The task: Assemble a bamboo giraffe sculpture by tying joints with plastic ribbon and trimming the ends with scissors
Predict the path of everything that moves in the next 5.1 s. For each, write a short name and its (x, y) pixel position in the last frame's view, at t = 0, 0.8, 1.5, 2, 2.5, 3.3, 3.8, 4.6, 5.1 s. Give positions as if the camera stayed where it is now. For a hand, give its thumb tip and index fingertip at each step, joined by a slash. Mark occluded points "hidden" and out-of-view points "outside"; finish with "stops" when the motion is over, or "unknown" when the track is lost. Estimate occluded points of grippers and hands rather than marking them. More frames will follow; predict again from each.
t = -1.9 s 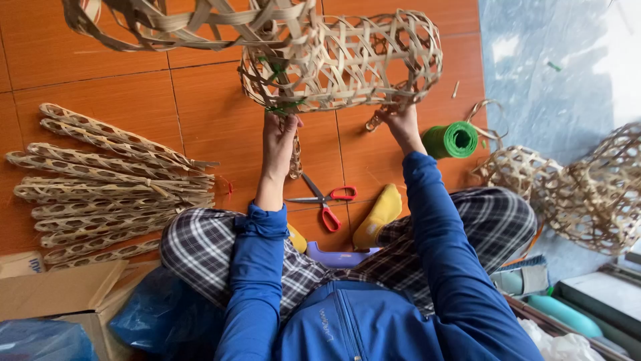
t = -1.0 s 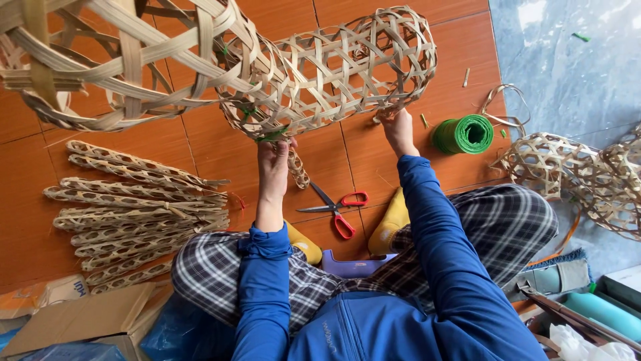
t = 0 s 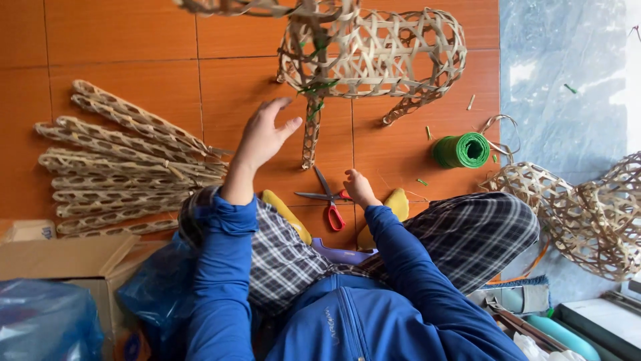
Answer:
strip of green plastic ribbon: hidden hidden hidden hidden hidden hidden (383, 139) (274, 96) (251, 81)
left hand: (303, 120)/(290, 100) (278, 105)/(272, 88) (291, 142)/(286, 123) (282, 140)/(275, 123) (266, 154)/(256, 137) (323, 157)/(322, 143) (361, 170)/(365, 153) (256, 89)/(258, 86) (240, 80)/(251, 74)
right hand: (344, 183)/(345, 173) (355, 190)/(352, 178) (501, 225)/(504, 220) (419, 223)/(420, 219) (391, 157)/(403, 148) (479, 139)/(482, 132) (362, 176)/(362, 172) (343, 207)/(337, 185) (341, 207)/(342, 195)

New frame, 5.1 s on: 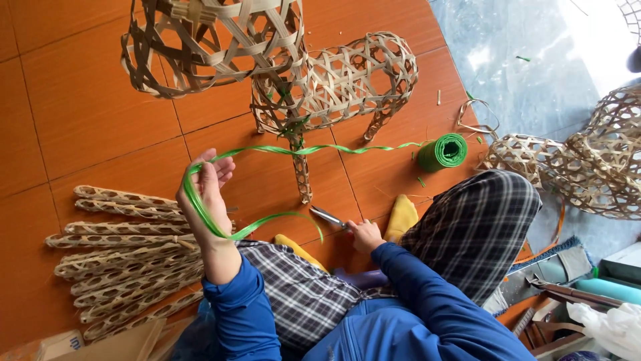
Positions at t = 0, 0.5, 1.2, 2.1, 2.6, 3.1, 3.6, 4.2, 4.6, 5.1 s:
red-handled scissors: (343, 225) (396, 190) (397, 161) (371, 192) (354, 201) stops
strip of green plastic ribbon: (215, 158) (213, 156) (195, 173) (263, 141) (313, 173) (300, 179) (307, 176) (318, 175) (336, 173) (348, 147)
left hand: (205, 162)/(214, 152) (193, 160)/(208, 152) (177, 164)/(198, 164) (264, 159)/(260, 153) (302, 165)/(307, 164) (296, 160)/(293, 151) (300, 153)/(302, 154) (300, 158)/(301, 162) (317, 167)/(312, 168) (319, 181)/(323, 186)
right hand: (351, 236)/(348, 223) (404, 180)/(382, 191) (412, 148)/(385, 161) (364, 212)/(374, 204) (311, 160)/(309, 158) (311, 158)/(315, 163) (307, 161)/(308, 150) (318, 161)/(309, 158) (314, 158)/(312, 159) (389, 83)/(371, 96)

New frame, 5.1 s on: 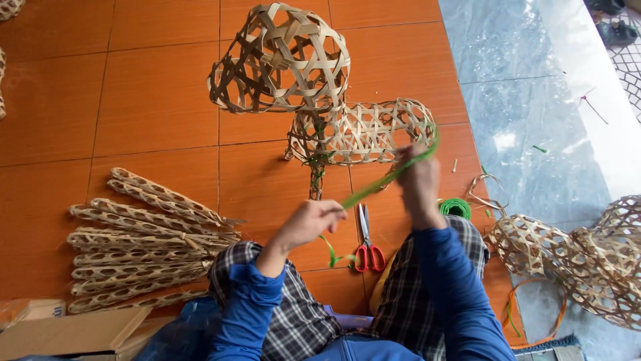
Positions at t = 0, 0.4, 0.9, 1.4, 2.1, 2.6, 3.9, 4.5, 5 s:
strip of green plastic ribbon: (371, 189) (336, 210) (361, 208) (374, 213) (576, 283) (398, 191) (345, 156) (410, 172) (414, 168)
left hand: (338, 212)/(341, 218) (321, 224)/(324, 228) (334, 218)/(342, 224) (313, 206)/(316, 214) (298, 203)/(302, 203) (358, 218)/(355, 185) (324, 149)/(323, 142) (326, 140)/(328, 140) (323, 150)/(326, 141)
right hand: (416, 144)/(399, 152) (397, 164)/(389, 160) (396, 203)/(391, 201) (458, 202)/(455, 197) outside/(639, 245) (349, 205)/(353, 205) (356, 156)/(356, 156) (359, 142)/(359, 151) (333, 138)/(331, 138)

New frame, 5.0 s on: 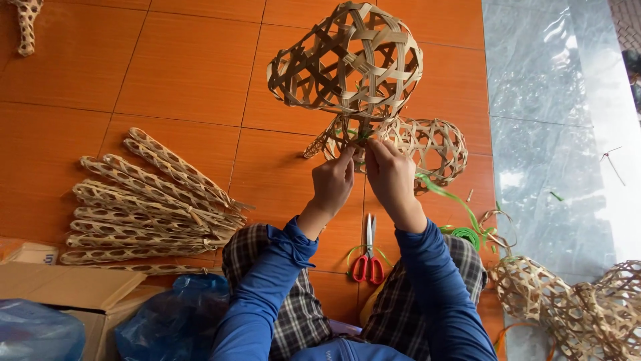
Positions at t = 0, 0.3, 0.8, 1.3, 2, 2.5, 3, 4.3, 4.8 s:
strip of green plastic ribbon: (441, 191) (365, 138) (432, 210) (443, 190) (365, 208) (388, 211) (374, 203) (413, 175) (415, 182)
left hand: (351, 155)/(356, 146) (353, 155)/(357, 141) (351, 155)/(349, 156) (364, 155)/(362, 158) (363, 163)/(359, 161) (367, 163)/(362, 158) (348, 157)/(349, 159) (390, 161)/(391, 147) (360, 165)/(363, 163)
right hand: (366, 144)/(364, 143) (362, 152)/(362, 146) (371, 159)/(364, 144) (371, 157)/(370, 153) (374, 159)/(369, 160) (370, 163)/(354, 151) (395, 147)/(396, 153) (398, 163)/(398, 158) (371, 177)/(370, 193)

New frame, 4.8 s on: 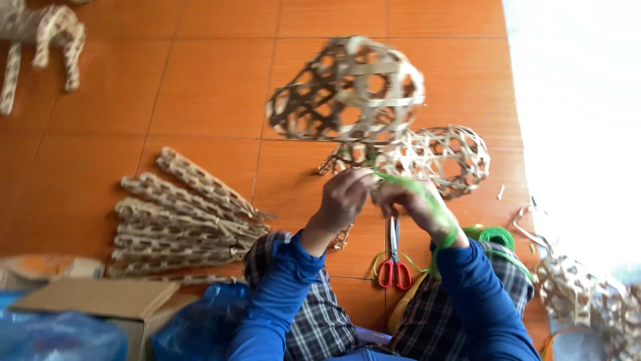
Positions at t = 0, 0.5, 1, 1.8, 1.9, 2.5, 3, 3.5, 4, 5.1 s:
red-handled scissors: (394, 259) (394, 259) (394, 259) (394, 259) (394, 259) (400, 262) (401, 262) (430, 268) (402, 214) (391, 194)
strip of green plastic ribbon: (426, 199) (444, 212) (448, 225) (448, 226) (449, 231) (384, 242) (399, 255) (410, 291) (413, 284) (419, 276)
left hand: (370, 181)/(373, 179) (370, 178)/(375, 170) (363, 177)/(361, 170) (369, 188)/(367, 191) (367, 189)/(366, 194) (376, 194)/(375, 194) (380, 190)/(376, 192) (370, 189)/(367, 186) (359, 181)/(359, 189) (364, 184)/(367, 195)
right hand: (377, 196)/(377, 212) (382, 181)/(374, 176) (373, 188)/(366, 185) (400, 167)/(396, 169) (401, 172)/(398, 173) (388, 274)/(389, 272) (390, 283)/(405, 263) (410, 279)/(419, 263) (413, 231)/(397, 230) (395, 209)/(390, 208)

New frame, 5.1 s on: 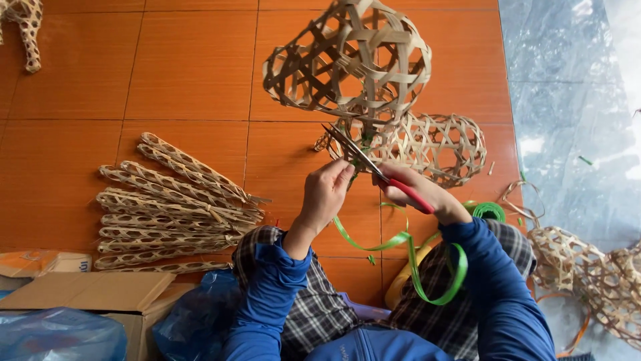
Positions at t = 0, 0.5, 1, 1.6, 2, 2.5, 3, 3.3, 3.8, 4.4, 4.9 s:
woven bamboo giraffe: (379, 118) (379, 118) (403, 116) (415, 118) (399, 110) (407, 103) (424, 119) (409, 108) (416, 106) (407, 105) (378, 89)
red-handled scissors: (379, 174) (382, 238) (368, 251) stops
strip of green plastic ribbon: (411, 256) (430, 335) (398, 271) (412, 217) (406, 217) (434, 217) (398, 211) (360, 239) (369, 219) (375, 220) (387, 201)
left hand: (350, 165)/(354, 176) (348, 237)/(345, 238) (344, 225)/(348, 212) (348, 177)/(336, 149) (350, 167)/(342, 157) (356, 162)/(346, 140) (355, 156)/(352, 141) (358, 163)/(353, 133) (357, 157)/(346, 139) (357, 161)/(346, 144) (362, 169)/(356, 164)
right hand: (383, 190)/(377, 188) (381, 247)/(389, 248) (341, 178)/(358, 177) (400, 172)/(408, 156) (411, 174)/(408, 173) (487, 118)/(514, 64) (485, 64)/(412, 48) (517, 81)/(530, 4) (476, 132)/(480, 119) (454, 137)/(444, 124) (401, 148)/(404, 122)

